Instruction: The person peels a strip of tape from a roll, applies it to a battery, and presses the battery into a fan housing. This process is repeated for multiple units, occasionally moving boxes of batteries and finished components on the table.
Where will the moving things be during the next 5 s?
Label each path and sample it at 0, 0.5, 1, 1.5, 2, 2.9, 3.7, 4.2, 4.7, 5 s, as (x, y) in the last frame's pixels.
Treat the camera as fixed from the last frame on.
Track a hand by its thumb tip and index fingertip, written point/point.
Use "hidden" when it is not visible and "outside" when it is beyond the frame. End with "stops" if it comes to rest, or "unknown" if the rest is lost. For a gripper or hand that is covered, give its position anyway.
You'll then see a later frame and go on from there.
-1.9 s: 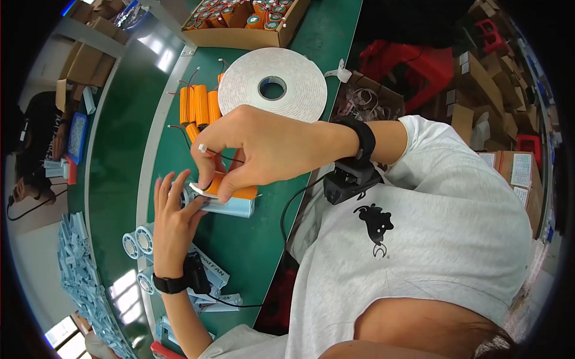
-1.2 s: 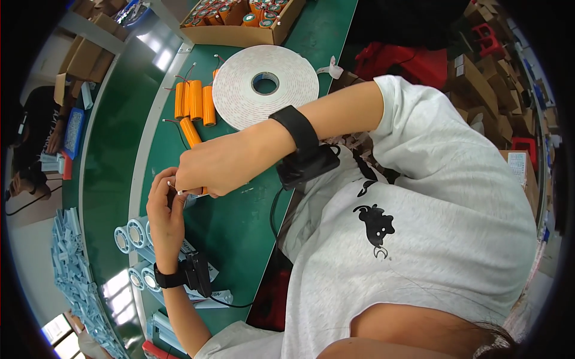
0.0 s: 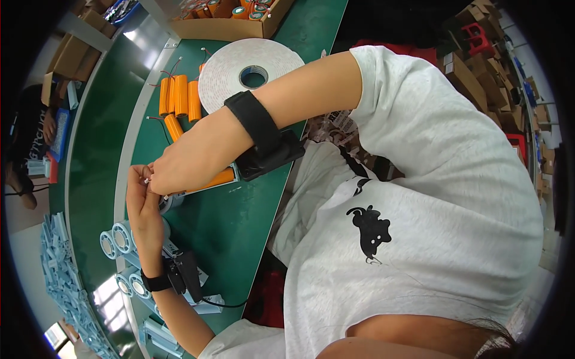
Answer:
white foam tape roll: (252, 77) (252, 77) (252, 77) (279, 68) (108, 233) (139, 197) (142, 190) (232, 134) (256, 105) (256, 105)
orange battery with wires: (216, 179) (204, 184) (84, 133) (176, 11) (176, 11) (176, 11) (176, 11) (176, 11) hidden hidden
light blue fan housing: (184, 193) (187, 192) (74, 142) (154, 21) stops
orange battery with wires: (172, 94) (172, 94) (172, 94) (172, 94) (172, 94) (207, 37) (151, 111) outside (283, 65) (247, 166)
light blue fan housing: hidden hidden hidden hidden hidden hidden hidden (173, 234) (170, 253) (195, 229)
left hand: (154, 178)/(152, 179) (170, 210)/(163, 170) (64, 159)/(61, 139) (280, 128)/(262, 84) (159, 204)/(103, 218) (198, 192)/(142, 196) (202, 187)/(143, 194) (270, 163)/(227, 142) (162, 261)/(149, 225) (200, 246)/(176, 220)
right hand: (179, 188)/(184, 179) (212, 184)/(179, 175) (293, 61)/(285, 20) (330, 76)/(325, 69) (274, 119)/(263, 111) (201, 61)/(182, 8) (141, 128)/(140, 117) outside (264, 74)/(239, 53) (240, 187)/(210, 178)

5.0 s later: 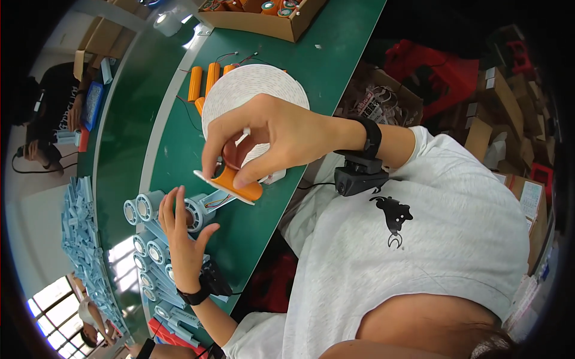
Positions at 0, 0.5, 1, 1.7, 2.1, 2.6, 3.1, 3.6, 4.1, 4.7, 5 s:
white foam tape roll: (254, 101) (254, 101) (254, 101) (254, 101) (235, 86) (124, 214) (154, 175) (174, 152) (251, 84) (257, 85) (257, 85)
orange battery with wires: (236, 183) (239, 201) (153, 141) (119, 114) (161, 29) stops
light blue fan housing: (207, 207) (222, 203) (225, 205) (115, 130) (150, 47) stops
orange battery with wires: (295, 62) (295, 62) (295, 62) (295, 62) (295, 62) (295, 62) (237, 70) (203, 69) (224, 65) (260, 60) (186, 177)
light blue fan housing: (155, 212) (155, 212) (155, 212) (155, 212) (155, 212) (155, 212) (155, 212) (155, 212) (155, 212) (193, 204) (190, 194)
left hand: (209, 222)/(191, 197) (224, 207)/(219, 204) (219, 196)/(215, 200) (114, 144)/(103, 136) (251, 168)/(211, 103) (172, 189)/(119, 201) (209, 166)/(148, 179) (234, 164)/(174, 154) (279, 132)/(261, 84) (177, 220)/(171, 193) (201, 209)/(184, 191)
right hand: (244, 183)/(218, 175) (253, 196)/(247, 195) (239, 190)/(235, 185) (289, 55)/(298, 55) (243, 50)/(247, 45) (323, 214)/(326, 193) (219, 74)/(209, 86) (172, 87)/(169, 87) unknown

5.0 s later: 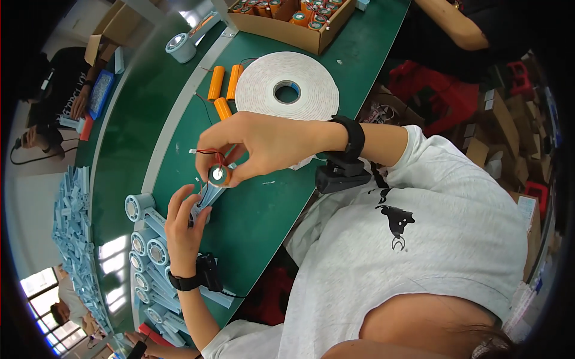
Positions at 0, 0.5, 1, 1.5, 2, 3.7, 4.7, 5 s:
white foam tape roll: (287, 92) (287, 92) (287, 92) (287, 92) (287, 92) (158, 179) (206, 151) (265, 118)
orange battery with wires: (220, 174) (205, 180) (217, 182) (224, 196) (228, 182) hidden hidden hidden
light blue fan housing: (207, 197) (213, 195) (226, 197) (213, 209) (223, 189) (195, 15) stops
orange battery with wires: hidden hidden hidden hidden hidden (253, 99) (214, 88) outside
left hand: (211, 215)/(195, 195) (218, 188)/(206, 189) (216, 187)/(210, 187) (192, 188)/(191, 185) (209, 213)/(202, 179) (203, 180)/(144, 185) (241, 178)/(196, 160) (262, 169)/(240, 129)
right hand: (235, 188)/(214, 178) (211, 179)/(190, 177) (228, 183)/(215, 171) (230, 188)/(221, 189) (230, 179)/(200, 175) (257, 110)/(249, 97) (199, 85)/(188, 78) outside

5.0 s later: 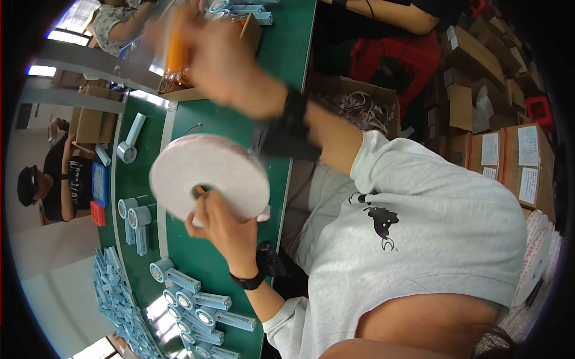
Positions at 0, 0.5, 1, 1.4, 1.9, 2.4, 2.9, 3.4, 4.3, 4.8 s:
white foam tape roll: (208, 182) (222, 153) stops
orange battery with wires: (179, 40) (250, 76) (241, 153) (218, 198) (217, 214) (214, 220) (230, 214) (229, 211) (225, 213) (229, 205)
light blue fan housing: (140, 226) (136, 213) (162, 245) (197, 263) (216, 246) (216, 234) (221, 229) (222, 225) (216, 224) (223, 218)
light blue fan housing: (128, 216) (123, 204) (147, 242) (177, 247) stops
left hand: (244, 209)/(206, 189) (140, 225)/(114, 207) (175, 259)/(151, 265) (179, 245)/(159, 239) (206, 253)/(189, 246) (217, 244)/(208, 230) (213, 238)/(210, 238) (214, 232)/(208, 228) (204, 222)/(202, 218) (203, 224)/(200, 223)
right hand: (187, 14)/(168, 13) (244, 79)/(228, 59) (234, 168)/(204, 144) (221, 209)/(196, 190) (217, 224)/(201, 204) (212, 239)/(186, 226) (231, 224)/(222, 223) (234, 218)/(227, 216) (231, 215)/(226, 213) (226, 218)/(222, 213)

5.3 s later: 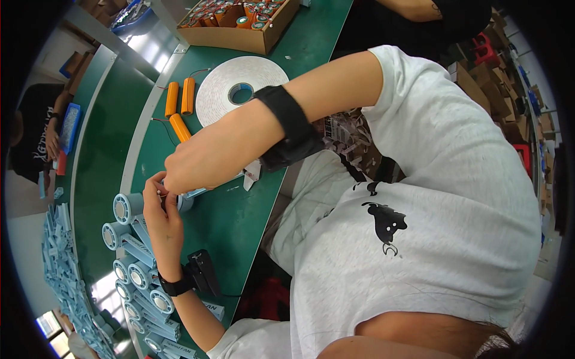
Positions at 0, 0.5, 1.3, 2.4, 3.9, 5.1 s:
white foam tape roll: (242, 93) (242, 93) (242, 93) (242, 93) (129, 188) (148, 168)
orange battery with wires: hidden hidden (218, 172) (148, 38) stops
light blue fan housing: (189, 197) (191, 184) (207, 174) (161, 13) stops
orange battery with wires: (188, 96) (188, 96) (188, 96) (188, 96) (171, 90) (151, 82)
left hand: (170, 191)/(169, 186) (173, 181)/(172, 172) (177, 190)/(173, 178) (165, 146)/(172, 93) (186, 188)/(129, 195) (197, 189)/(152, 180)
right hand: (200, 184)/(201, 178) (214, 175)/(208, 172) (214, 175)/(193, 171) (321, 88)/(326, 94) (175, 101)/(184, 96) (132, 114)/(144, 104)

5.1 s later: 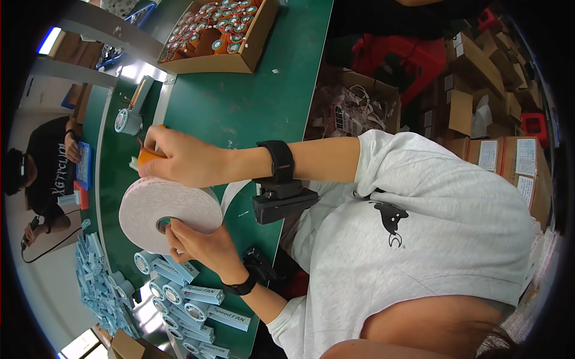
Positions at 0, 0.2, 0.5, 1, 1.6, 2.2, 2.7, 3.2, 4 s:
white foam tape roll: (169, 217) (176, 215) (221, 164) (247, 128) (247, 128) (247, 128) (247, 128) (242, 124) (128, 271)
light blue fan housing: (169, 263) (169, 263) (169, 263) (186, 232) (198, 229) (200, 225) (157, 209) (122, 152) (122, 152)
orange battery with wires: (149, 159) (161, 146) (187, 28) (209, 168) (182, 227) (211, 211) (169, 196) (127, 129) (127, 129)
orange battery with wires: (191, 163) (191, 163) (191, 163) (191, 163) (191, 163) (191, 163) (191, 163) (191, 163) (179, 137)
left hand: (215, 213)/(174, 216) (227, 221)/(188, 213) (241, 200)/(218, 164) (179, 258)/(169, 234) (196, 232)/(191, 223) (193, 228)/(183, 217) (153, 234)/(139, 213) (194, 163)/(168, 120) (165, 237)/(123, 266)
right hand: (141, 173)/(149, 159) (133, 124)/(140, 121) outside (213, 171)/(187, 158) (205, 219)/(190, 216) (211, 204)/(205, 206) (190, 189)/(165, 180) (302, 123)/(317, 123) (180, 161)/(186, 145)

